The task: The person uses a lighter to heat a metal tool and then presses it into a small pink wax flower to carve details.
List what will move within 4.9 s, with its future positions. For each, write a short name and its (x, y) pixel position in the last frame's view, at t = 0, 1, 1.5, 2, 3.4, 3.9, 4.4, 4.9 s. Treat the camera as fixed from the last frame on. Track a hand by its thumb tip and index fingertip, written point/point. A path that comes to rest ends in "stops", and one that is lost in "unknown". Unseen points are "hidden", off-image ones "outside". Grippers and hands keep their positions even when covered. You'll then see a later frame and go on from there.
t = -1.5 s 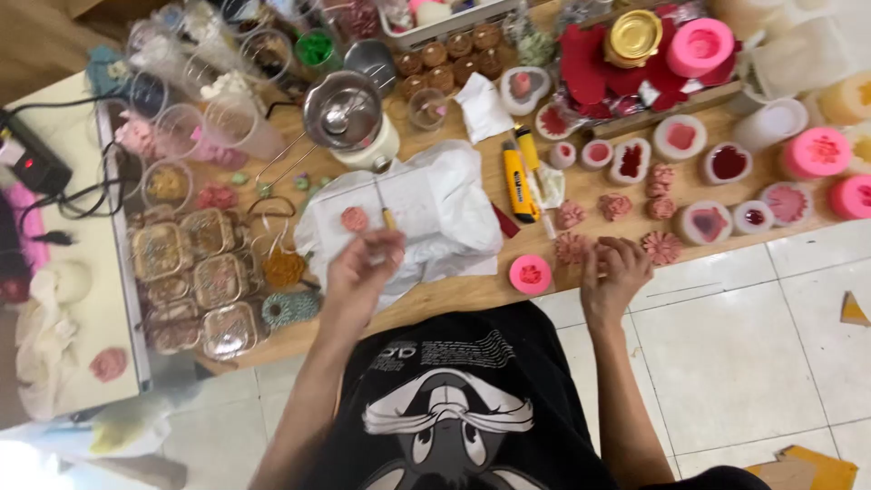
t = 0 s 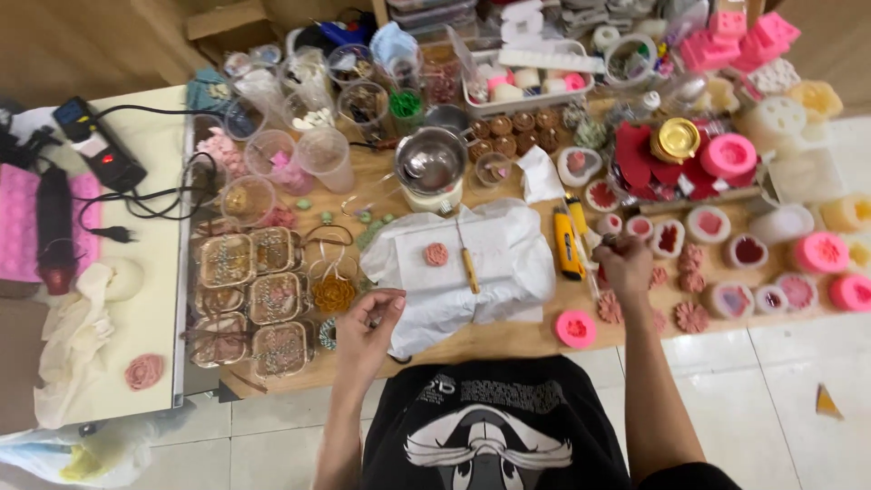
wooden-handled metal awl: (465, 256) (465, 256) (465, 256) (465, 256) (468, 292) (454, 308) (403, 294) (379, 274)
red lighter: (608, 249) (537, 260) (531, 260) (573, 265) (518, 289) (501, 277) (537, 187) (538, 181)
left hand: (400, 302)/(402, 299) (415, 299)/(413, 296) (425, 297)/(423, 293) (380, 303)/(377, 295) (476, 319)/(481, 322) (453, 335)/(456, 337) (406, 331)/(410, 332) (388, 318)/(394, 325)
right hand: (594, 248)/(602, 251) (530, 260)/(537, 261) (523, 259)/(530, 265) (558, 266)/(557, 260) (498, 274)/(493, 268) (474, 267)/(481, 277) (523, 194)/(525, 180) (533, 184)/(539, 182)

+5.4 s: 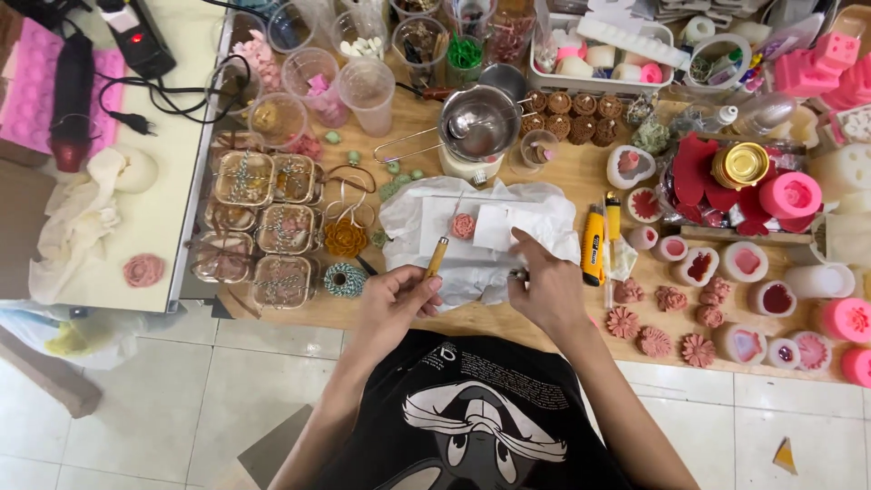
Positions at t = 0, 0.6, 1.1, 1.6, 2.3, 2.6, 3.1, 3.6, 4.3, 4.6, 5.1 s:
wooden-handled metal awl: (442, 244) (482, 249) (493, 238) (488, 239) (481, 241) (474, 240) (492, 242) stops
red lighter: (520, 278) (550, 268) (542, 267) (541, 268) (523, 265) stops
small folded white tissue: (495, 227) (513, 219) stops
left hand: (436, 281)/(438, 287) (468, 282)/(463, 279) (475, 261)/(457, 256) (466, 257)/(450, 253) (459, 257)/(445, 254) (451, 257)/(440, 254) (465, 256)/(454, 252) stops
right hand: (516, 274)/(513, 246) (542, 262)/(544, 248) (561, 237)/(519, 248) (562, 225)/(538, 272) (538, 237)/(514, 260) (526, 250)/(510, 247) (539, 232)/(520, 261) stops

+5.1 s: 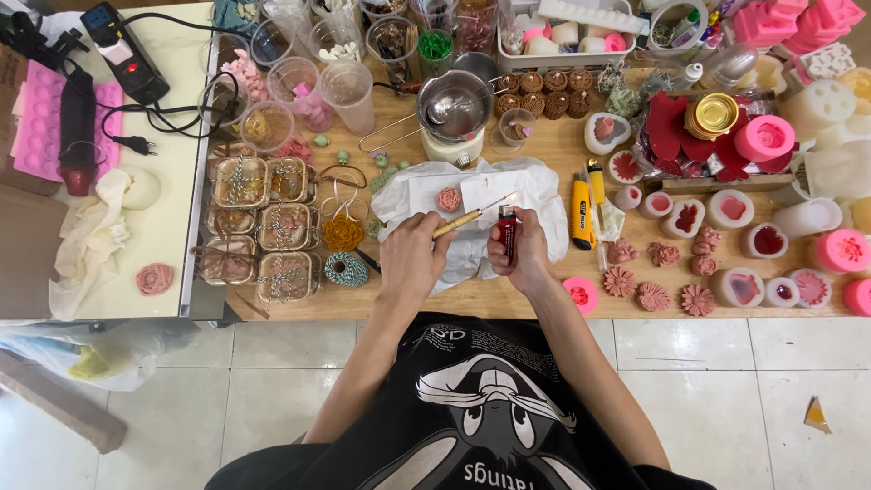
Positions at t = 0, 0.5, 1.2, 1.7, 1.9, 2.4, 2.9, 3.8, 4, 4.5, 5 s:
red lighter: (508, 234) (517, 235) (550, 222) (549, 232) (543, 233) (510, 227) stops
left hand: (452, 232)/(441, 230) (461, 231)/(452, 235) (459, 235)/(453, 248) (468, 249)/(457, 248) (464, 239)/(458, 248) (457, 235)/(465, 260) stops
right hand: (518, 209)/(500, 235) (528, 208)/(509, 236) (531, 222)/(535, 229) (550, 206)/(538, 224) (554, 199)/(536, 233) (515, 199)/(504, 227) stops

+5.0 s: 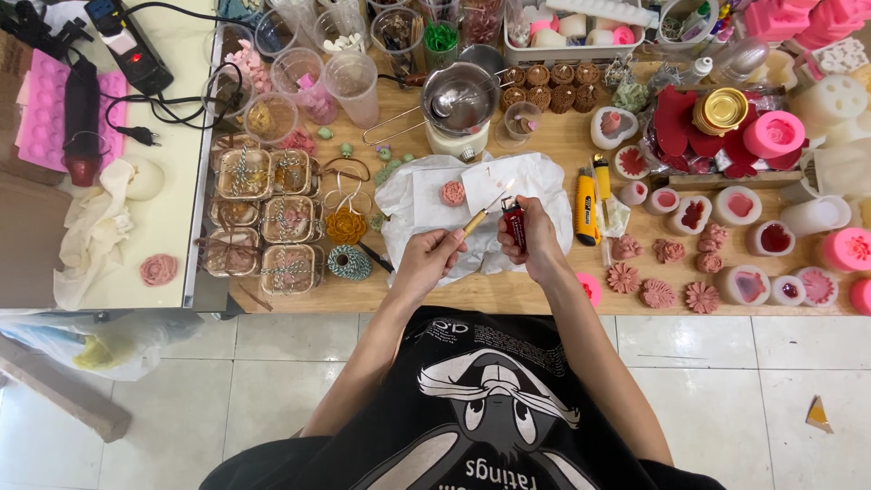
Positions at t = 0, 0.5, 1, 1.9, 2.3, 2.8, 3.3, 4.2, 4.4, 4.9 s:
wooden-handled metal awl: (480, 215) (453, 209) (486, 209) (496, 202) (535, 194) (502, 170) (497, 171) (488, 171) stops
red lighter: (514, 225) (585, 228) hidden hidden hidden hidden hidden hidden hidden hidden
small pink wax rose: (452, 193) (452, 193) (452, 193) (455, 201) (474, 203) stops
left hand: (460, 232)/(464, 253) (435, 229)/(445, 251) (470, 233)/(479, 251) (464, 215)/(449, 183) (481, 218)/(475, 188) stops
right hand: (523, 196)/(507, 227) (577, 235)/(588, 232) (503, 247)/(490, 215) (489, 242)/(478, 214) (552, 184)/(546, 184) (504, 160)/(508, 163) (495, 164)/(502, 165) (478, 176)/(486, 174) stops

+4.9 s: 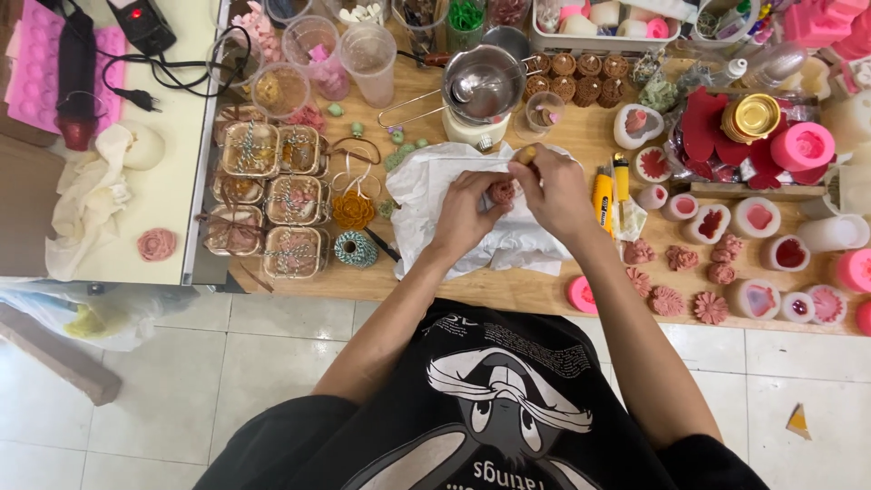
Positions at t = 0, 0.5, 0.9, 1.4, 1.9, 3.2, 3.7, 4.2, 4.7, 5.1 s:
wooden-handled metal awl: (521, 161) (526, 160) (547, 143) (665, 117) (588, 186) (549, 187) (554, 192) (581, 187) (571, 205) (548, 214)
small pink wax rose: (502, 192) (503, 189) (528, 184) (502, 159) (509, 163) (507, 168) (508, 168) (500, 164) (500, 176) (486, 195)
left hand: (508, 209)/(505, 178) (510, 205)/(508, 172) (533, 204)/(530, 172) (488, 153)/(506, 154) (490, 160)/(513, 161) (489, 169)/(509, 170) (491, 171)/(508, 173) (483, 166)/(502, 162) (507, 179)/(506, 170) (482, 188)/(493, 191)
right hand: (511, 166)/(519, 164) (517, 163)/(524, 164) (536, 144)/(549, 152) (661, 106)/(653, 110) (599, 184)/(599, 182) (547, 186)/(552, 184) (553, 193)/(558, 187) (598, 183)/(597, 183) (581, 219)/(579, 210) (557, 228)/(556, 224)

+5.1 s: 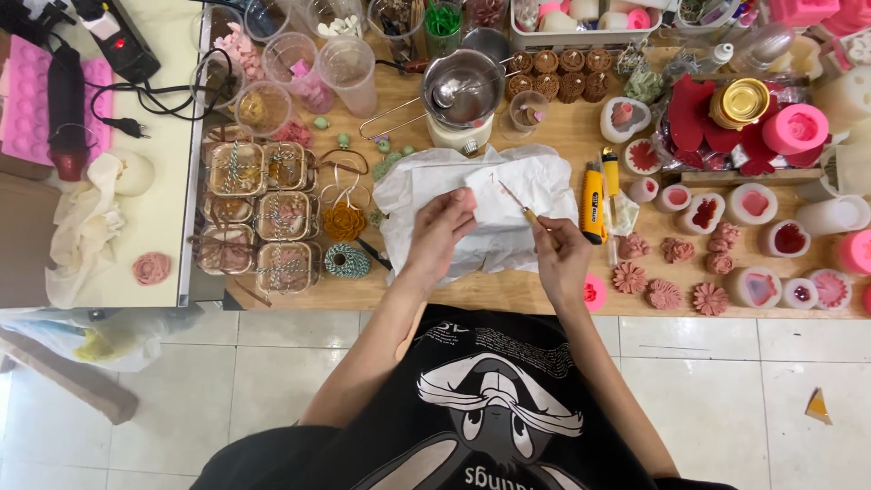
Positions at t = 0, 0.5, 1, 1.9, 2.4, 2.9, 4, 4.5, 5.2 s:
wooden-handled metal awl: (528, 214) (524, 215) (539, 229) (520, 189) (513, 179) (534, 183) (524, 203) (515, 212) (523, 221)
small pink wax rose: (463, 200) (516, 190) (515, 187) (433, 191) (466, 201) (453, 196) hidden hidden (446, 198)
small folded white tissue: (502, 192) (535, 193) (540, 200) (498, 185) (498, 185) (498, 185) (498, 185) (518, 180) (523, 184)
left hand: (459, 193)/(471, 195) (518, 186)/(525, 184) (516, 185)/(524, 184) (406, 182)/(446, 187) (435, 192)/(478, 194) (430, 189)/(465, 186) (475, 186)/(467, 168) (503, 178)/(497, 163) (481, 228)/(506, 193)
right hand: (538, 227)/(536, 224) (531, 229)/(532, 227) (557, 238)/(545, 249) (531, 208)/(526, 204) (492, 214)/(495, 204) (507, 214)/(506, 200) (532, 215)/(519, 222) (523, 220)/(516, 233) (532, 215)/(521, 234)

